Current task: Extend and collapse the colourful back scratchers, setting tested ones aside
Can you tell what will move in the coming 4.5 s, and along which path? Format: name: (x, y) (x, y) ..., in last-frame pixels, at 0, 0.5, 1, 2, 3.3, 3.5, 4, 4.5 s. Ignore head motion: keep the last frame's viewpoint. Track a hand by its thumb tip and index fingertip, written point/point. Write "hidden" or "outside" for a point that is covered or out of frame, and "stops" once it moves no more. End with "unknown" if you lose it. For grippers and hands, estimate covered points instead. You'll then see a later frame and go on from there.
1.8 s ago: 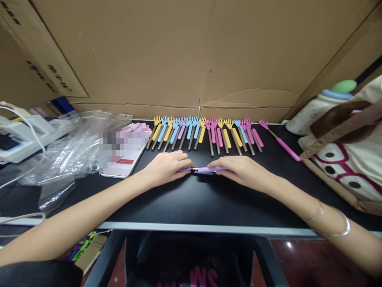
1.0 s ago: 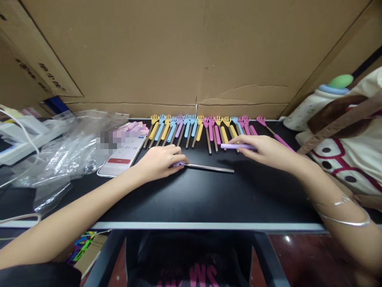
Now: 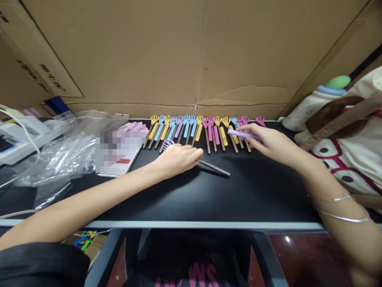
back scratcher with metal shaft and purple claw: (199, 162) (186, 145) (183, 143) (183, 148) stops
purple handle grip: (244, 135) (228, 145) (229, 146) (226, 149) (226, 153) (226, 151) stops
left hand: (196, 160)/(194, 157) (179, 146)/(181, 143) (175, 144)/(179, 140) (178, 150)/(181, 147) (180, 152)/(181, 148) (180, 152)/(182, 149) (181, 153)/(182, 152) (180, 151)/(181, 147)
right hand: (246, 139)/(237, 131) (232, 149)/(220, 142) (229, 149)/(220, 143) (226, 153)/(217, 147) (224, 155)/(217, 153) (225, 154)/(217, 150) (227, 152)/(220, 145) (227, 153)/(217, 148)

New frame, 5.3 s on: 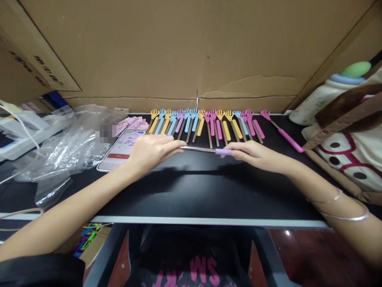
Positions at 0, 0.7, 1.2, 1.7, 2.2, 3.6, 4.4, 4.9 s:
left hand: (183, 149)/(181, 145) (184, 149)/(181, 153) (184, 148)/(184, 146) (182, 147)/(184, 141) (182, 149)/(184, 143) (184, 152)/(172, 154) (185, 155)/(173, 161) (185, 151)/(174, 156)
right hand: (229, 154)/(222, 158) (228, 151)/(224, 145) (227, 149)/(224, 142) (227, 149)/(221, 145) (223, 154)/(217, 155) (222, 155)/(219, 156) (224, 154)/(223, 150) (225, 152)/(225, 146)

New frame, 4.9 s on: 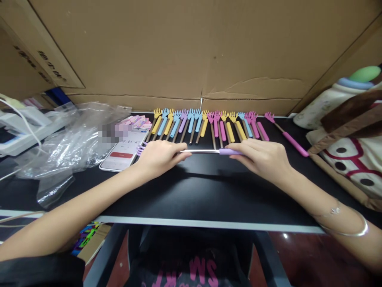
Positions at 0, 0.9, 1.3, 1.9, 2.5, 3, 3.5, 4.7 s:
purple handle grip: (233, 152) (232, 162) (230, 158) (232, 154) (233, 150) (233, 150) (231, 159) (233, 155)
right hand: (230, 155)/(229, 149) (225, 164)/(222, 169) (225, 159)/(222, 157) (227, 154)/(228, 150) (230, 152)/(231, 148) (231, 151)/(228, 148) (227, 159)/(225, 166) (231, 157)/(230, 151)

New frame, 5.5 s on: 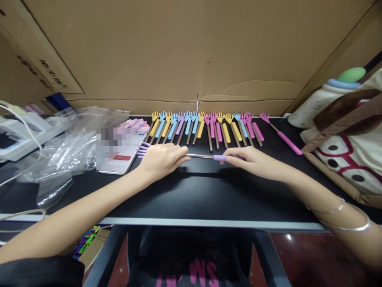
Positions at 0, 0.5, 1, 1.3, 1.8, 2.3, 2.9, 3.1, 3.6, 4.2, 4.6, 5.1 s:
back scratcher with metal shaft and purple claw: (190, 155) (185, 153) (181, 145) (183, 147) (184, 149) (183, 151) (184, 153) (183, 149) (183, 144) (184, 146) stops
purple handle grip: (227, 159) (231, 155) (227, 149) (228, 149) (229, 153) (227, 153) (228, 151) (229, 150) (229, 146) (227, 150) (226, 151) (226, 153)
left hand: (189, 157)/(177, 157) (180, 155)/(177, 153) (177, 147)/(172, 146) (179, 149)/(174, 148) (179, 150)/(175, 149) (178, 153)/(169, 152) (182, 155)/(174, 162) (180, 151)/(172, 154) (174, 146)/(174, 144) (175, 146)/(178, 144) (175, 148)/(177, 146) (178, 149)/(176, 148)
right hand: (224, 159)/(223, 165) (226, 158)/(224, 159) (228, 149)/(227, 152) (230, 149)/(228, 154) (232, 150)/(231, 160) (229, 153)/(230, 160) (231, 152)/(232, 150) (233, 152)/(233, 148) (233, 150)/(233, 146) (229, 153)/(227, 155) (228, 154)/(229, 158) (228, 155)/(228, 161)

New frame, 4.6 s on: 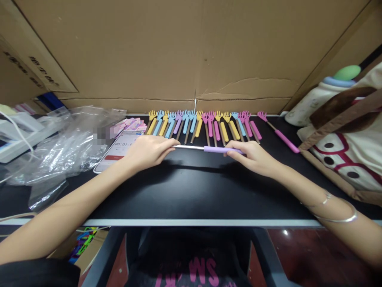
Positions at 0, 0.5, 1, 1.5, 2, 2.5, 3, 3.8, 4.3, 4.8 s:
back scratcher with metal shaft and purple claw: (180, 146) (181, 148) (184, 153) (182, 153) (184, 156) (182, 148) (179, 145) (181, 149) stops
purple handle grip: (224, 150) (224, 152) (227, 157) (225, 155) (223, 155) (225, 149) (229, 146) (228, 151) (227, 152) (229, 149)
left hand: (173, 147)/(175, 145) (175, 149)/(173, 147) (180, 153)/(173, 154) (179, 154)/(167, 156) (181, 157)/(171, 163) (178, 150)/(174, 150) (173, 147)/(169, 146) (176, 149)/(174, 146) (178, 151)/(175, 148) (180, 151)/(177, 150)
right hand: (226, 153)/(226, 157) (226, 154)/(226, 160) (230, 156)/(237, 168) (226, 157)/(231, 164) (225, 157)/(228, 156) (228, 152)/(230, 149) (233, 148)/(231, 148) (229, 152)/(232, 161) (227, 153)/(231, 162) (228, 149)/(228, 156)

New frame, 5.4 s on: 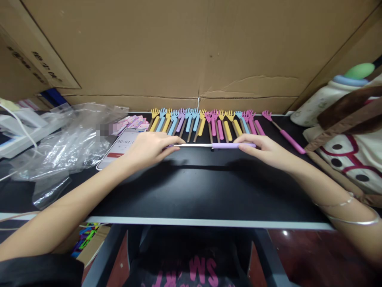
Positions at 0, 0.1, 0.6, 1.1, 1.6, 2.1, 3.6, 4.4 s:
back scratcher with metal shaft and purple claw: (185, 145) (185, 146) (184, 144) (185, 147) (187, 151) (189, 152) (186, 148) (187, 152)
purple handle grip: (233, 146) (233, 146) (232, 147) (230, 150) (230, 151) (231, 151) (232, 151) (230, 154)
left hand: (178, 147)/(180, 144) (178, 147)/(181, 144) (177, 145)/(178, 142) (180, 148)/(182, 146) (182, 151)/(185, 148) (186, 153)/(188, 149) (179, 148)/(175, 148) (183, 151)/(178, 149)

